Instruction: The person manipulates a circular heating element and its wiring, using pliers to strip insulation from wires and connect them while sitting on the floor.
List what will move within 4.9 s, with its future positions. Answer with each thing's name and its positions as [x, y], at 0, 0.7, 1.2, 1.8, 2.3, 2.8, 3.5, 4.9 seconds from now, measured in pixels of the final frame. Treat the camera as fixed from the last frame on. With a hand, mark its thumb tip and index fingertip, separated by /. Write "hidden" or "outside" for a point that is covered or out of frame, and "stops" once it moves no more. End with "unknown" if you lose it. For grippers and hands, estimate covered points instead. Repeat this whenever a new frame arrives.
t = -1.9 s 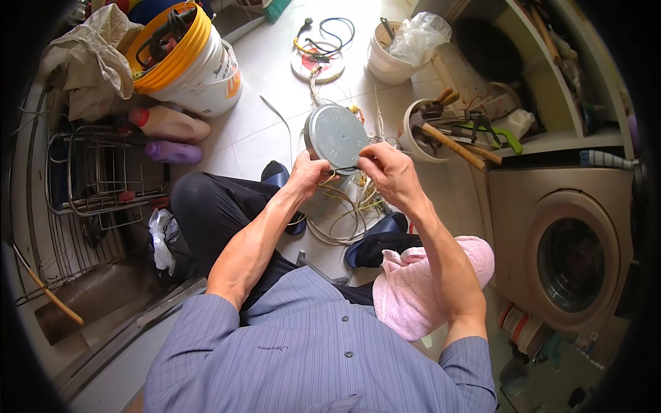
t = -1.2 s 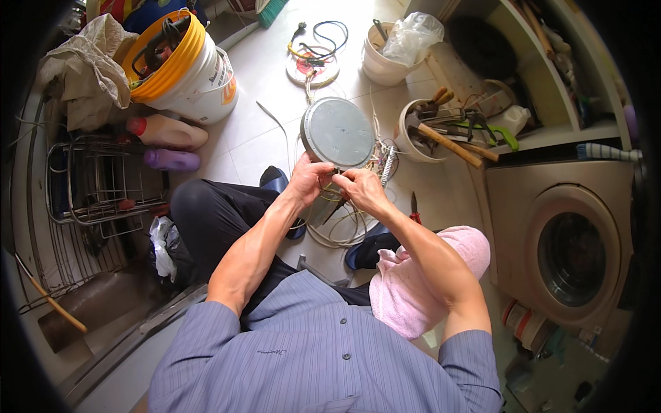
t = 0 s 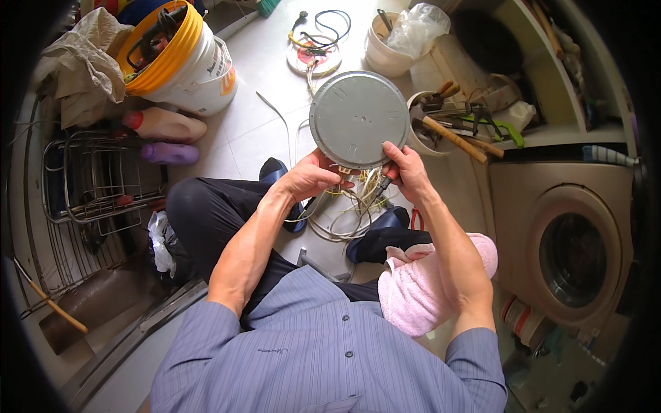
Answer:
round heating element: [359, 120] [360, 135] [355, 144] [351, 143] [356, 137] [367, 147] stops
red-handled screwdriver: [383, 186] [385, 198] [384, 201] [382, 198] [384, 209] [390, 203] [399, 200] [394, 193]
short wire with white sleeves: [337, 190] [345, 193] [342, 197] [340, 196] [279, 213] stops
left hand: [341, 178]/[352, 147] [347, 186]/[357, 167] [345, 183]/[353, 175] [344, 183]/[350, 176] [345, 189]/[349, 171] [344, 189]/[342, 168] stops
right hand: [387, 143]/[384, 154] [386, 152]/[384, 172] [382, 155]/[383, 177] [378, 152]/[379, 176] [364, 167]/[371, 184] [385, 157]/[383, 172] [397, 160]/[392, 173] [396, 160]/[388, 166]

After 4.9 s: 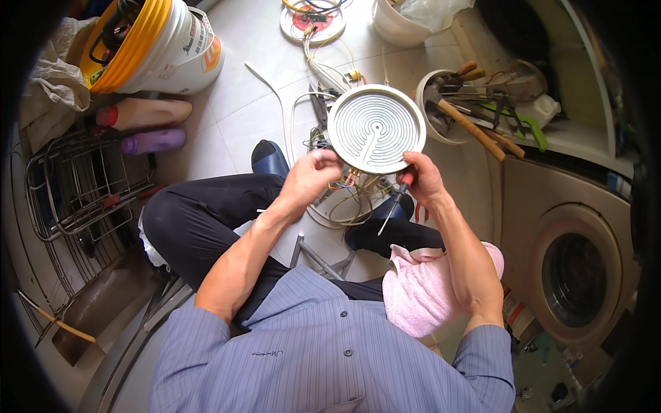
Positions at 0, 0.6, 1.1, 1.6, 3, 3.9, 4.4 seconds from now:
round heating element: [377, 129] [351, 118] [334, 110] [338, 112] [330, 113] [320, 107] [325, 108]
red-handled screwdriver: [402, 190] [399, 186] [366, 213] [360, 214] [353, 220] [362, 220] [370, 208]
left hand: [339, 173]/[343, 161] [329, 138]/[334, 132] [322, 133]/[328, 125] [327, 139]/[330, 131] [320, 137]/[321, 127] [309, 125]/[311, 118] [314, 125]/[318, 118]
right hand: [407, 152]/[397, 158] [386, 139]/[386, 150] [350, 173]/[350, 185] [350, 175]/[350, 184] [340, 185]/[342, 198] [340, 181]/[345, 184] [358, 161]/[352, 166]

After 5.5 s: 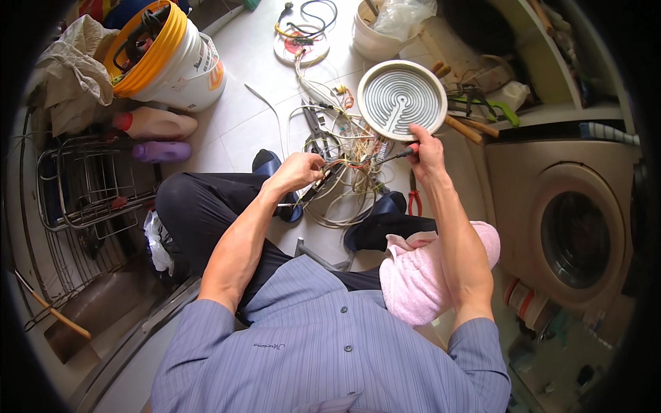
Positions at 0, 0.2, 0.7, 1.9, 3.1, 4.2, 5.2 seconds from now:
round heating element: [402, 100] [411, 105] [432, 105] [420, 118] [362, 137] stops
red-handled screwdriver: [405, 153] [411, 153] [425, 148] [419, 155] [383, 222] [366, 214] [365, 213]
short wire with white sleeves: [295, 201] [325, 181] [322, 182] [332, 206] [364, 174] [359, 187] [360, 184]
left hand: [322, 177]/[323, 164] [339, 190]/[334, 170] [332, 169]/[338, 170] [348, 195]/[350, 200] [358, 184]/[363, 178] [350, 191]/[360, 180] [353, 193]/[345, 195]
right hand: [413, 123]/[411, 131] [420, 128]/[419, 137] [437, 126]/[435, 135] [428, 132]/[426, 141] [373, 188]/[369, 174] [359, 191]/[359, 184] [362, 186]/[358, 184]

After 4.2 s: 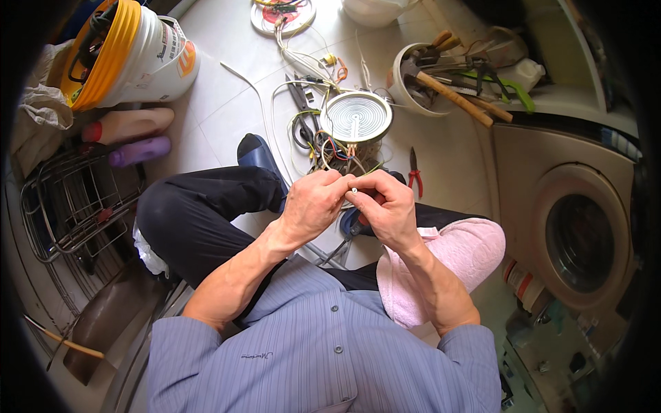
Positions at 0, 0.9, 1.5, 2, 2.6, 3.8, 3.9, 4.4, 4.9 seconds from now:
red-handled screwdriver: [360, 222] [360, 220] [360, 218] [371, 225] [378, 213] [385, 212] stops
short wire with white sleeves: [352, 189] [354, 183] [352, 183] [350, 183] [353, 176] [362, 173] stops
left hand: [343, 192]/[353, 180] [346, 193]/[336, 198] [343, 190]/[334, 193] [346, 186]/[334, 187] [349, 184]/[347, 176] [354, 180]/[354, 187] [355, 180]/[355, 186] [355, 180]/[354, 187] [352, 179]/[358, 181]
right hand: [353, 195]/[353, 187] [356, 187]/[351, 184] [355, 187]/[350, 180] [361, 181]/[347, 177] [367, 169]/[360, 172] [375, 159]/[374, 172] [377, 157]/[377, 172] [375, 157]/[377, 174] [369, 159]/[369, 176]

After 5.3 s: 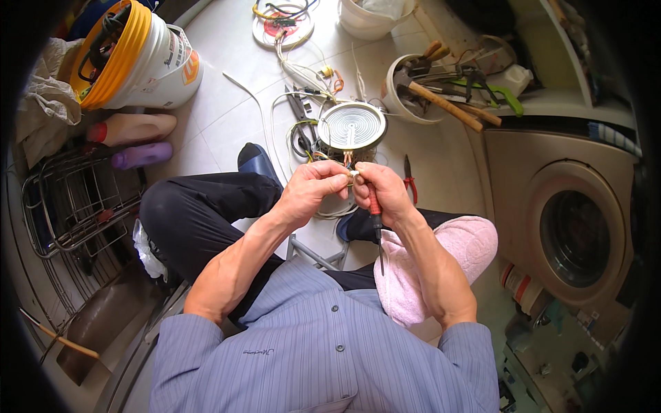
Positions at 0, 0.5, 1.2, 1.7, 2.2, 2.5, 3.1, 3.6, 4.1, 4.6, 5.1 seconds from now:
red-handled screwdriver: [376, 218] [387, 222] [394, 221] [392, 222] [390, 221] [389, 222] [387, 222] [383, 218] [390, 213] [387, 216] [383, 216]
left hand: [345, 178]/[350, 179] [347, 184]/[345, 189] [350, 187]/[349, 193] [348, 186]/[349, 190] [351, 184]/[351, 189] [353, 186]/[352, 189] [344, 177]/[347, 179] [341, 181]/[346, 182] [347, 183]/[347, 186] [347, 179]/[349, 182] [344, 180]/[348, 180]

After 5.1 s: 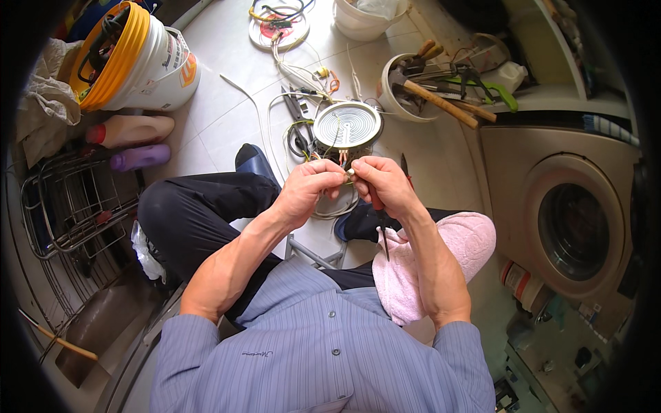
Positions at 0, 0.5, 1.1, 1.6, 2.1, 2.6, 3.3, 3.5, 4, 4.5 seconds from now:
red-handled screwdriver: [379, 212] [375, 209] [432, 187] [416, 242] [381, 260] [374, 236] hidden hidden hidden hidden
short wire with white sleeves: [349, 172] [348, 172] [356, 164] [343, 159] [320, 146] [327, 125] [345, 113] hidden hidden hidden
left hand: [339, 177]/[343, 176] [343, 174]/[344, 180] [350, 170]/[349, 174] [339, 159]/[339, 166] [315, 147]/[314, 152] [325, 127]/[321, 134] [344, 114]/[341, 119] [335, 108]/[331, 114] [314, 110]/[311, 115] [315, 110]/[312, 113]
right hand: [356, 160]/[354, 178] [355, 158]/[353, 175] [482, 132]/[460, 131] [436, 209]/[431, 216] [390, 225]/[388, 230] [388, 218]/[388, 222] [619, 286]/[618, 285] unknown

